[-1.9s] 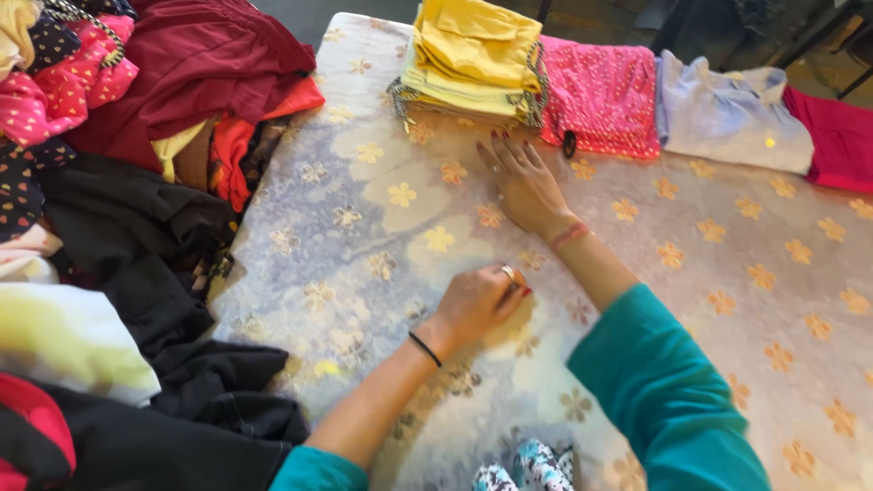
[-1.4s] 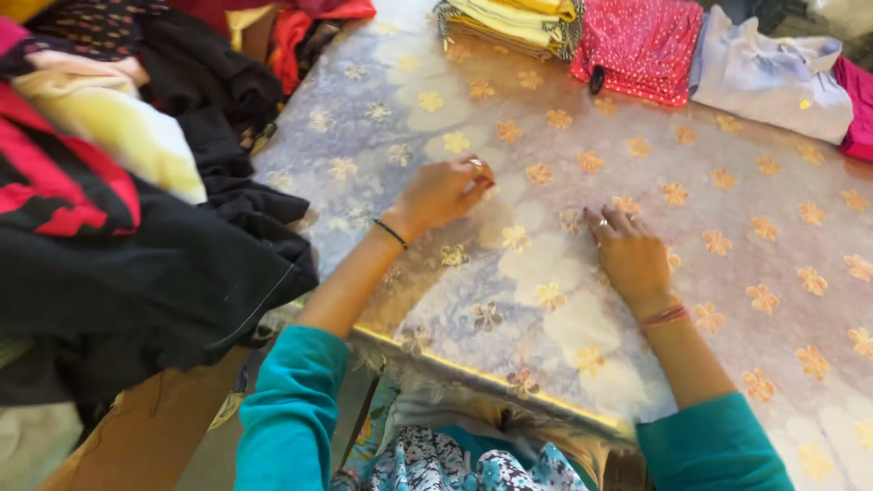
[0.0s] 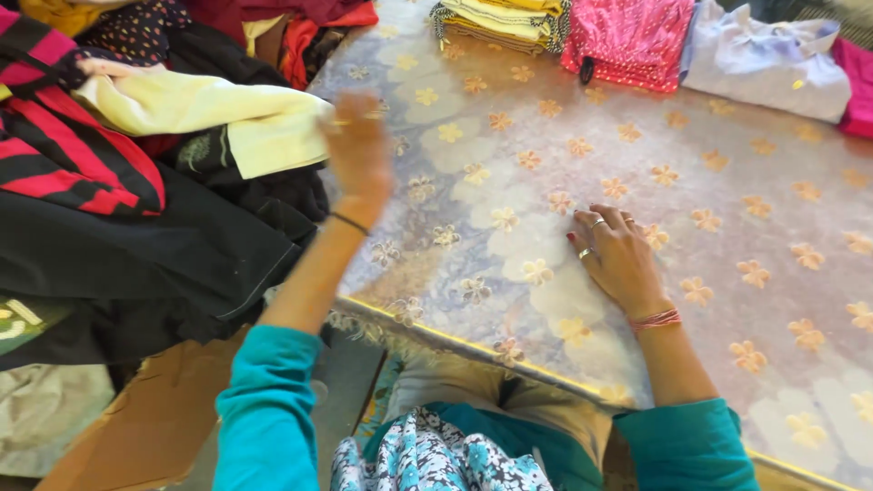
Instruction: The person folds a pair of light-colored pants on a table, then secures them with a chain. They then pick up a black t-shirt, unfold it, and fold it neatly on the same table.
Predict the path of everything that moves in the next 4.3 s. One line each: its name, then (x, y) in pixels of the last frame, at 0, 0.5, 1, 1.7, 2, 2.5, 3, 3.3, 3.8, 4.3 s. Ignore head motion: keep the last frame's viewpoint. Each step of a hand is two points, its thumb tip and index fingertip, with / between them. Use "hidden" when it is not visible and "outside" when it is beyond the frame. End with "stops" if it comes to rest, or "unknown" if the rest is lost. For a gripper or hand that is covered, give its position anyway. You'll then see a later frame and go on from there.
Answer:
pale cream pants with drawstring: (225, 116) (225, 108) (513, 204) (633, 222) (636, 223) (609, 192) (590, 208) (591, 205) (588, 196) (606, 200)
left hand: (372, 130)/(367, 98) (380, 111)/(371, 137) (745, 321)/(726, 294) (561, 191)/(532, 139) (530, 189)/(497, 160) (477, 113)/(465, 94) (469, 134)/(453, 131) (496, 172)/(500, 146) (468, 92)/(433, 72) (526, 160)/(532, 150)
right hand: (579, 240)/(579, 215) (518, 249)/(519, 219) (552, 243)/(561, 205) (670, 220)/(686, 201) (687, 213)/(700, 202) (742, 223)/(751, 208) (831, 227)/(794, 244) (668, 232)/(746, 210) (618, 223)/(616, 220) (695, 234)/(688, 212)

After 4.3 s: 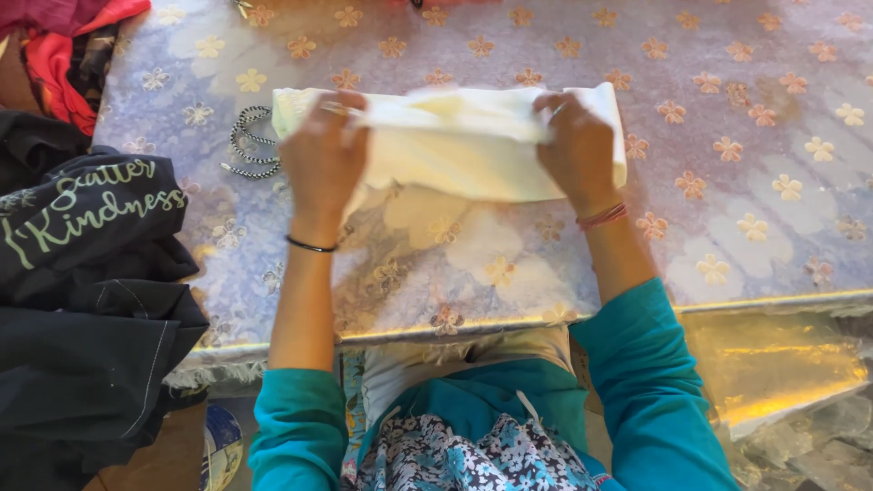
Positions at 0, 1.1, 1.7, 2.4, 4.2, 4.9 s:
pale cream pants with drawstring: (450, 143) (445, 125) (398, 133) (408, 129) (455, 147) (446, 121)
left hand: (362, 122)/(362, 109) (570, 203)/(574, 167) (542, 128)/(543, 116) (538, 122)/(534, 115) (129, 104)/(101, 90) (232, 180)/(237, 173)
right hand: (555, 129)/(540, 111) (647, 67)/(636, 66) (576, 121)/(570, 113) (560, 123)/(555, 114) unknown

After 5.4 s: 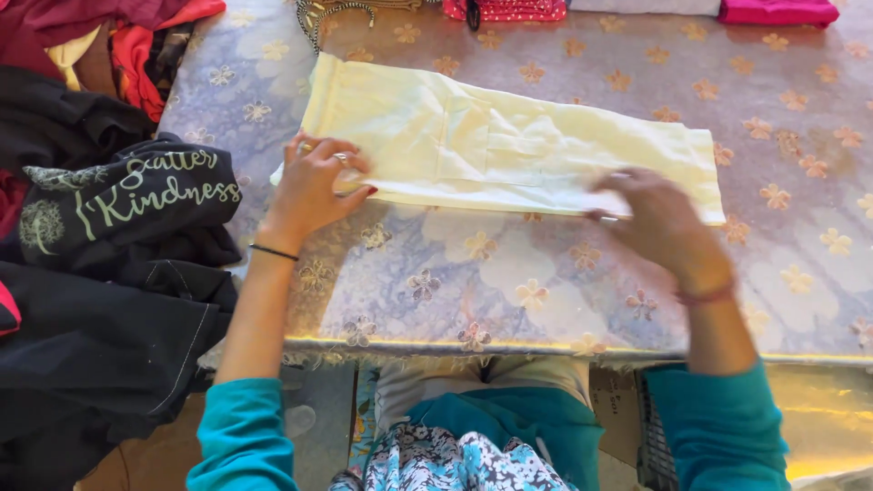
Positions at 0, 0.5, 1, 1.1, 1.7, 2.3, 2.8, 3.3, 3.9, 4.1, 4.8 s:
left hand: (368, 194)/(359, 170) (359, 172)/(359, 167) (353, 175)/(362, 165) (354, 175)/(362, 163) (342, 167)/(332, 151) (314, 176)/(309, 165) (295, 154)/(279, 136) (298, 162)/(278, 161) (313, 167)/(296, 158) (282, 127)/(272, 108) (310, 167)/(322, 124)
right hand: (594, 219)/(596, 192) (449, 182)/(450, 176) (475, 188)/(458, 185) (468, 191)/(452, 185) (456, 192)/(454, 185) (468, 199)/(453, 197) (472, 197)/(458, 195) (472, 197)/(458, 194) (473, 193)/(460, 189) (482, 180)/(477, 172) (487, 171)/(487, 163)

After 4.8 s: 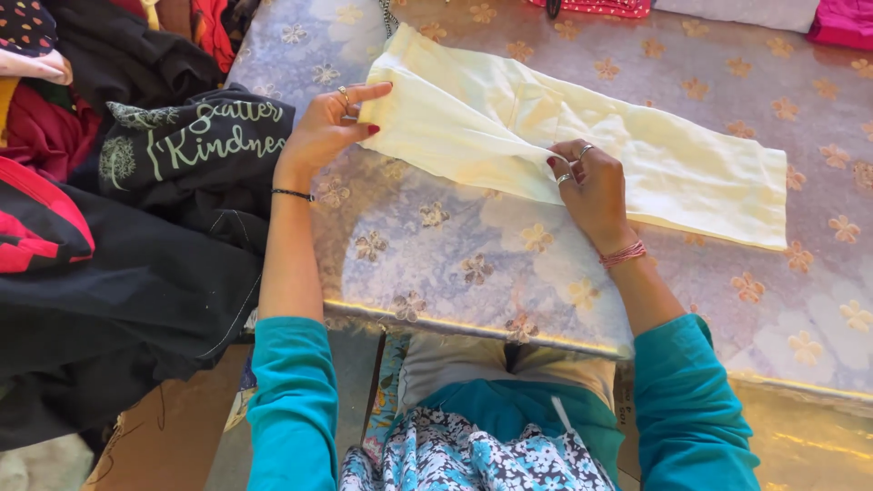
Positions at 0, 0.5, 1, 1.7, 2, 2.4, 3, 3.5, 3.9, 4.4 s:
pale cream pants with drawstring: (566, 136) (571, 138) (580, 137) stops
left hand: (374, 135)/(392, 93) (369, 114)/(376, 95) (359, 118)/(377, 111) (376, 132)/(370, 118) (369, 130)/(368, 120) (381, 128)/(354, 115) (375, 120)/(353, 118) (390, 125)/(354, 129) (373, 118)/(368, 116) (385, 124)/(365, 129)
right hand: (552, 160)/(553, 152) (554, 160)/(552, 153) (542, 182)/(534, 173) (552, 180)/(544, 168) (556, 180)/(551, 172) (555, 196)/(550, 189) (550, 214)/(553, 201) stops

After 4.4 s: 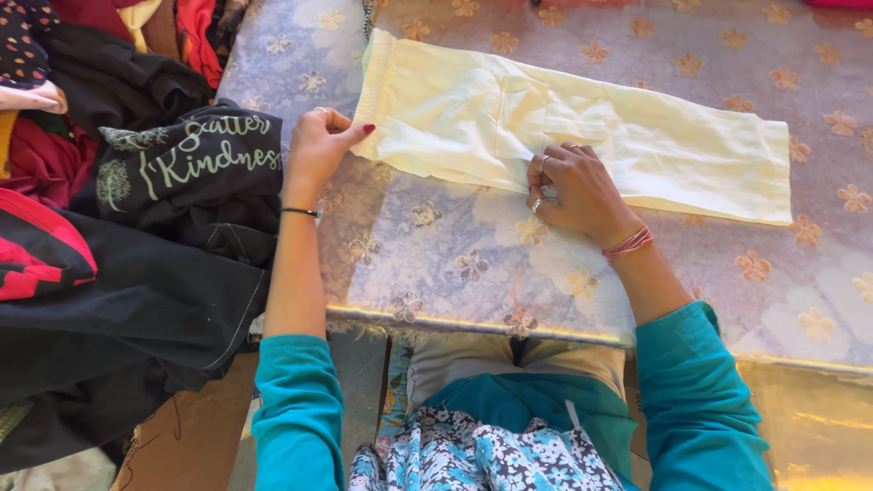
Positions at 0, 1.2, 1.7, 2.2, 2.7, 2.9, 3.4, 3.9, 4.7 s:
pale cream pants with drawstring: (566, 131) (570, 135) (564, 140) (544, 135) (552, 136) (552, 136) (542, 136) (558, 137) (570, 153)
left hand: (370, 128)/(352, 134) (356, 141)/(368, 122) (355, 137)/(379, 109) (356, 125)/(365, 105) (355, 131)/(371, 109) (353, 136)/(370, 111) (357, 138)/(370, 113) (364, 138)/(375, 111) (400, 194)/(410, 137)
right hand: (536, 202)/(540, 190) (438, 115)/(450, 73) (435, 144)/(462, 82) (665, 152)/(727, 121) (576, 136)/(606, 89) (596, 122)/(633, 80) (750, 158)/(803, 159) (787, 150)/(788, 149) (802, 102)/(800, 87)

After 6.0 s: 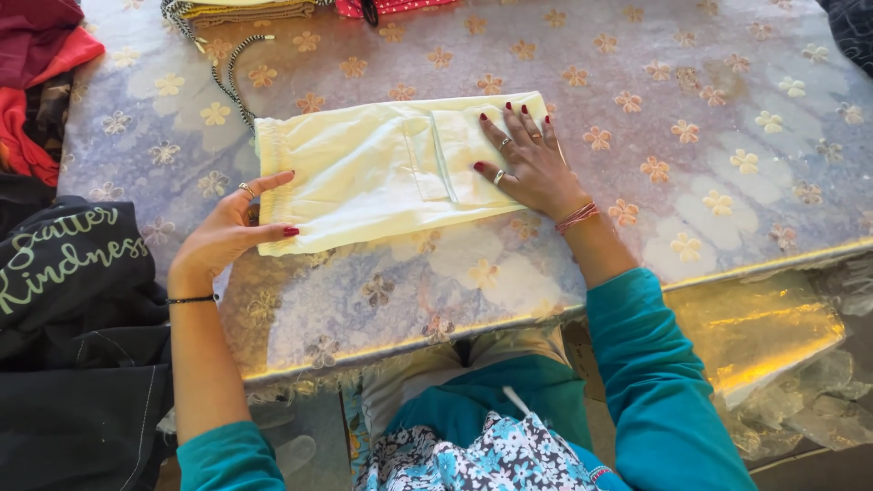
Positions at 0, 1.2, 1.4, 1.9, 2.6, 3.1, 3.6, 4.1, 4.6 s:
pale cream pants with drawstring: (406, 166) (414, 164) (455, 154) (479, 142) (478, 137) (505, 80) (445, 135) stops
left hand: (296, 234)/(293, 180) (338, 141)/(280, 59) (450, 86)/(384, 9) (467, 127)/(456, 97) (516, 199)/(502, 145) (436, 117)/(458, 104) (341, 112)/(376, 115) (410, 142)/(385, 115) (417, 164)/(385, 150)
right hand: (476, 169)/(484, 116) (445, 180)/(443, 137) (512, 107)/(477, 103) (526, 125)/(521, 99) (539, 133)/(558, 131) (537, 63)/(536, 32) (504, 191)/(495, 152) (508, 189)/(496, 167) (498, 197)/(498, 161)

